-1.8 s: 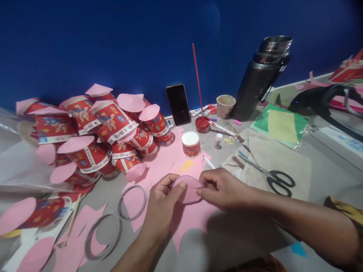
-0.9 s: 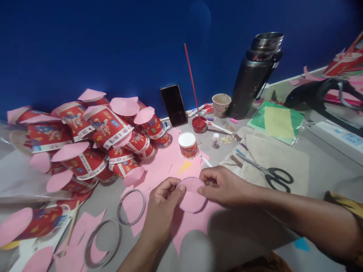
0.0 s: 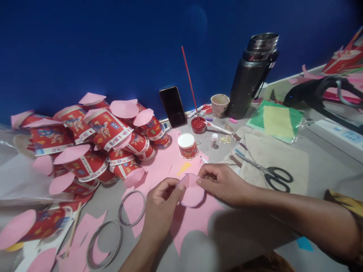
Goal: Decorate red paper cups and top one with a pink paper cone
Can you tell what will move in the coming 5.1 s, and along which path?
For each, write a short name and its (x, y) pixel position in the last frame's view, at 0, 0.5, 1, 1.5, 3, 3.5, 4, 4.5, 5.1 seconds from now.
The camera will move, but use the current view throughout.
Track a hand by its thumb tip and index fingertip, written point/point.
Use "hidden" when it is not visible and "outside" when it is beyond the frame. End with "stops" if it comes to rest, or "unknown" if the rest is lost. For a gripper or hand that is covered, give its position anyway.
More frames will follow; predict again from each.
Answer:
pink paper circle cone: (192, 190) (192, 192) (193, 195) (194, 197) (195, 199) (201, 203) (192, 195) (194, 191) (182, 191)
left hand: (184, 185)/(183, 191) (185, 186)/(185, 189) (189, 186)/(187, 192) (191, 186)/(189, 192) (186, 189)/(185, 200) (192, 193)/(195, 204) (184, 187)/(181, 197) (186, 187)/(183, 180) (177, 191)/(182, 191)
right hand: (197, 182)/(202, 186) (196, 184)/(200, 188) (196, 184)/(198, 189) (195, 187)/(197, 190) (197, 185)/(200, 190) (199, 193)/(200, 196) (200, 176)/(203, 184) (199, 182)/(194, 176) (200, 178)/(197, 182)

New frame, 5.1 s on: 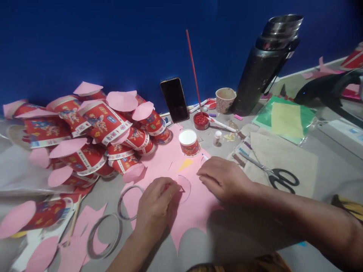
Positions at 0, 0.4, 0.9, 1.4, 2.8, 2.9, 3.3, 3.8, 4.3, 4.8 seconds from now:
pink paper circle cone: (182, 188) (181, 195) (180, 196) (180, 196) (179, 197) (180, 197) (179, 197) (179, 196) (183, 196) (187, 189)
left hand: (177, 189)/(182, 188) (174, 193)/(180, 192) (169, 195)/(176, 197) (169, 197)/(176, 198) (167, 198)/(176, 200) (168, 198)/(177, 200) (168, 197)/(177, 200) (168, 198)/(177, 199) (170, 198)/(178, 195) (179, 190)/(184, 189)
right hand: (201, 177)/(198, 180) (194, 207)/(187, 192) (193, 215)/(184, 196) (193, 212)/(185, 197) (194, 212)/(184, 196) (195, 210)/(185, 197) (195, 210)/(185, 197) (195, 210)/(185, 198) (216, 174)/(223, 179) (220, 144)/(218, 132)

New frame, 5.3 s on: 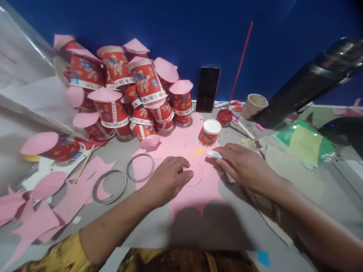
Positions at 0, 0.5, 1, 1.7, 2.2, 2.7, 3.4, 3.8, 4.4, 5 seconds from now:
pink paper circle cone: (193, 173) (192, 175) (193, 174) (192, 174) (192, 176) (192, 175) (191, 171) (198, 171) (198, 164) (202, 168)
small white glue bottle: (215, 155) (207, 170) (206, 162) (204, 167) (206, 170) (201, 171) (248, 126) (250, 128) (237, 137) (237, 137)
left hand: (187, 176)/(191, 177) (187, 176)/(191, 176) (186, 176)/(192, 176) (187, 175)/(190, 177) (188, 175)/(191, 176) (189, 175)/(190, 175) (183, 169)/(189, 175) (194, 167)/(193, 170) (195, 162)/(191, 163) (196, 160)/(191, 159)
right hand: (216, 163)/(216, 161) (200, 171)/(202, 170) (200, 165)/(200, 165) (199, 171)/(200, 171) (198, 172)/(199, 171) (196, 171)/(198, 171) (247, 131)/(243, 123) (241, 133)/(242, 128) (244, 139)/(249, 130) (210, 165)/(213, 171)

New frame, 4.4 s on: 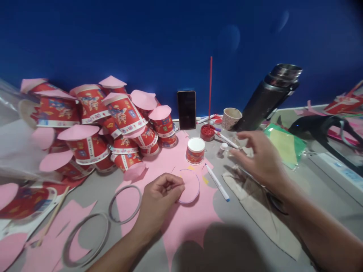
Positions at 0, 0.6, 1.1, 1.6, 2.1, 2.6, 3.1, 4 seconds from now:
pink paper circle cone: (188, 187) (193, 190) (192, 197) (191, 202) (196, 211) stops
left hand: (184, 185)/(181, 187) (185, 183)/(181, 182) (185, 185)/(180, 191) (187, 190)/(183, 189) (195, 197)/(190, 190) (196, 200)/(191, 190) (195, 201)/(190, 191) (196, 203)/(191, 194)
right hand: (228, 152)/(231, 142) (200, 185)/(205, 191) (199, 190)/(201, 194) (198, 195)/(202, 201) (196, 197)/(199, 201) (199, 197)/(202, 202) (200, 197)/(202, 204) (203, 198)/(206, 206)

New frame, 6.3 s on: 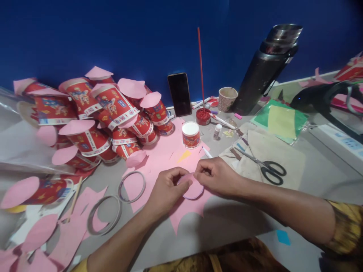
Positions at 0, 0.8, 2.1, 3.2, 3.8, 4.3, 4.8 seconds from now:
pink paper circle cone: (192, 187) (192, 189) (192, 189) (189, 176) (189, 176) (195, 183) (187, 174)
left hand: (192, 181)/(192, 181) (192, 177)/(192, 181) (191, 179)/(193, 180) (191, 180)/(194, 178) (196, 186)/(197, 177) (198, 195)/(200, 186) (190, 181)/(191, 177)
right hand: (197, 176)/(201, 181) (198, 176)/(200, 183) (196, 175)/(199, 181) (202, 171)/(193, 171) (191, 170)/(190, 166) (192, 176)/(199, 178) (193, 174)/(199, 176)

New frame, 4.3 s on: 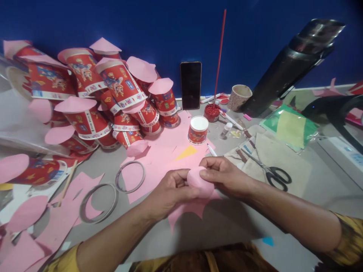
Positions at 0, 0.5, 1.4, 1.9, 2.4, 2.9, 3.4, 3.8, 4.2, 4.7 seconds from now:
pink paper circle cone: (200, 182) (193, 172) (195, 179) (195, 179) (195, 181) (196, 175) (197, 175) (196, 176) (195, 177) (193, 180)
left hand: (204, 194)/(204, 185) (197, 179)/(196, 175) (198, 180)/(191, 185) (196, 179)/(190, 185) (197, 179)/(189, 186) (197, 178)/(190, 187) (196, 175)/(191, 182) (197, 175)/(190, 183) (194, 172)/(191, 181) (194, 174)/(183, 185)
right hand: (200, 174)/(203, 177) (201, 172)/(204, 174) (197, 179)/(202, 181) (195, 179)/(202, 183) (195, 180)/(205, 185) (196, 179)/(204, 182) (195, 179)/(203, 182) (195, 181)/(203, 185) (196, 177)/(204, 181) (197, 176)/(205, 180)

